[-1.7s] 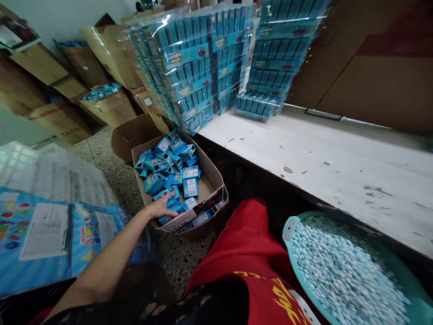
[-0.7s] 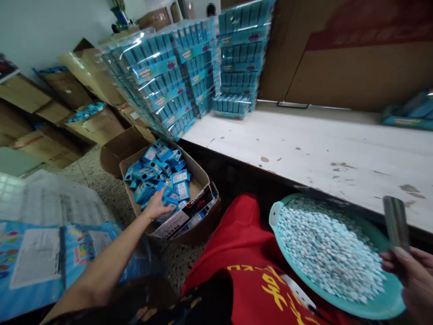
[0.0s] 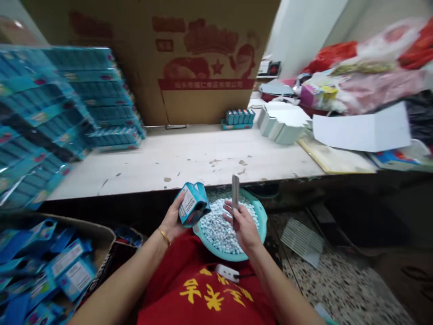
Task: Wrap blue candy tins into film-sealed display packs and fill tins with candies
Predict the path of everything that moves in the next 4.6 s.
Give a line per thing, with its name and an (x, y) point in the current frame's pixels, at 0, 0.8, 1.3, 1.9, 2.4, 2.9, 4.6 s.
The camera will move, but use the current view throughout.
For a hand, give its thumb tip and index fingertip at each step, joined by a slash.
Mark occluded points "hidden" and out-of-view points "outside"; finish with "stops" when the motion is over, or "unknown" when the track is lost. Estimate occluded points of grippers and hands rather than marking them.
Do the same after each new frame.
narrow metal scoop: (235, 197) (213, 176) (195, 200) (240, 183) (261, 225) (241, 215) (240, 212)
pair of blue candy tins: (194, 203) (195, 191) (206, 212) (216, 218) (207, 214) stops
left hand: (185, 194)/(192, 196) (189, 193)/(197, 188) (211, 228)/(206, 196) (219, 235)/(206, 207) (208, 227)/(204, 204) stops
right hand: (237, 207)/(234, 205) (199, 201)/(211, 185) (211, 226)/(210, 205) (233, 195)/(225, 193) (269, 230)/(266, 225) (250, 214)/(245, 213) (250, 211)/(245, 211)

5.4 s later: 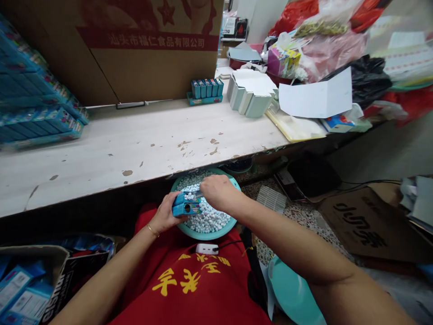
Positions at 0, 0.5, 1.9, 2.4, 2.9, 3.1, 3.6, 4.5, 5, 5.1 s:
narrow metal scoop: (196, 192) (216, 198) (231, 199) (212, 197) (198, 193) (195, 192) (198, 193) (212, 198) (199, 196) (197, 196)
pair of blue candy tins: (186, 204) hidden (180, 201) (180, 200) (185, 203) (185, 205) (183, 204) (177, 199) (181, 198) (181, 198)
right hand: (207, 190)/(206, 193) (224, 199)/(219, 199) (241, 197)/(237, 199) (223, 195)/(218, 195) (216, 189)/(210, 193) (208, 189)/(206, 193) (215, 189)/(213, 194) (223, 195)/(220, 196) (216, 192)/(210, 195) (213, 191)/(209, 194)

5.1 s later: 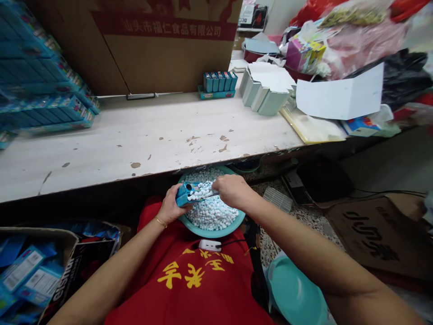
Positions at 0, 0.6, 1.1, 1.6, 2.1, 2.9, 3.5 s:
narrow metal scoop: (204, 193) (240, 195) (216, 196) (213, 191) (206, 193) (218, 196) (211, 194)
right hand: (222, 190)/(217, 193) (252, 196)/(245, 198) (226, 197)/(219, 196) (231, 189)/(222, 191) (227, 186)/(222, 190) (228, 196)/(222, 196) (228, 191)/(226, 198)

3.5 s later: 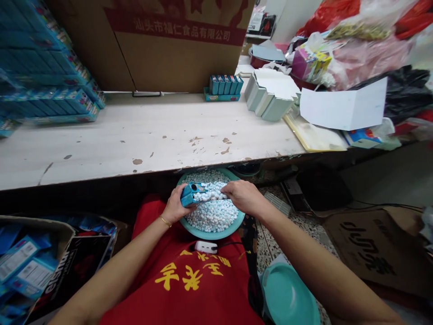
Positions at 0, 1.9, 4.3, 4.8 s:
narrow metal scoop: (211, 195) (209, 196) (221, 202) (217, 202)
pair of blue candy tins: (192, 194) (193, 193) (184, 119) (184, 119)
left hand: (195, 207)/(188, 184) (195, 206)/(187, 185) (156, 138)/(131, 120) (45, 278)/(21, 280)
right hand: (229, 193)/(226, 199) (229, 194)/(223, 198) (232, 206)/(230, 198) unknown

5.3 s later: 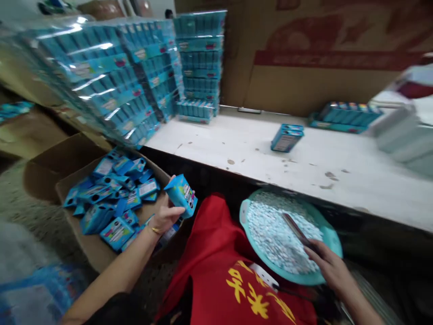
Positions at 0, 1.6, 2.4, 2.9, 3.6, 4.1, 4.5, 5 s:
narrow metal scoop: (298, 232) (318, 223) (314, 238) (317, 230) (319, 222) (304, 233) (321, 226) (314, 220)
blue candy tin: (181, 196) (292, 215) (285, 216) (284, 207) (294, 216) (288, 221) (282, 206) (290, 216)
left hand: (186, 205)/(183, 182) (293, 222)/(294, 210) (292, 212)/(287, 206) (289, 215)/(284, 203) (295, 224)/(297, 211) (295, 215)/(286, 208) (287, 214)/(283, 203) (291, 224)/(294, 211)
right hand: (310, 249)/(308, 244) (337, 237)/(333, 233) (320, 246)/(314, 239) (329, 244)/(324, 232) (348, 236)/(341, 231) (305, 238)/(300, 229) (333, 242)/(327, 230) (334, 233)/(329, 231)

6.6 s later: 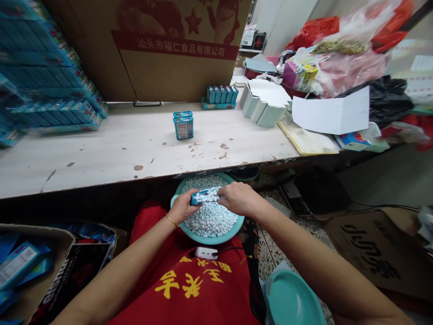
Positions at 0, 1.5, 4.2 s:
narrow metal scoop: (210, 196) (221, 200) hidden
blue candy tin: (199, 198) (185, 193) (187, 139)
left hand: (201, 205)/(200, 194) (189, 199)/(186, 189) outside
right hand: (220, 200)/(220, 198) (231, 206)/(227, 199) unknown

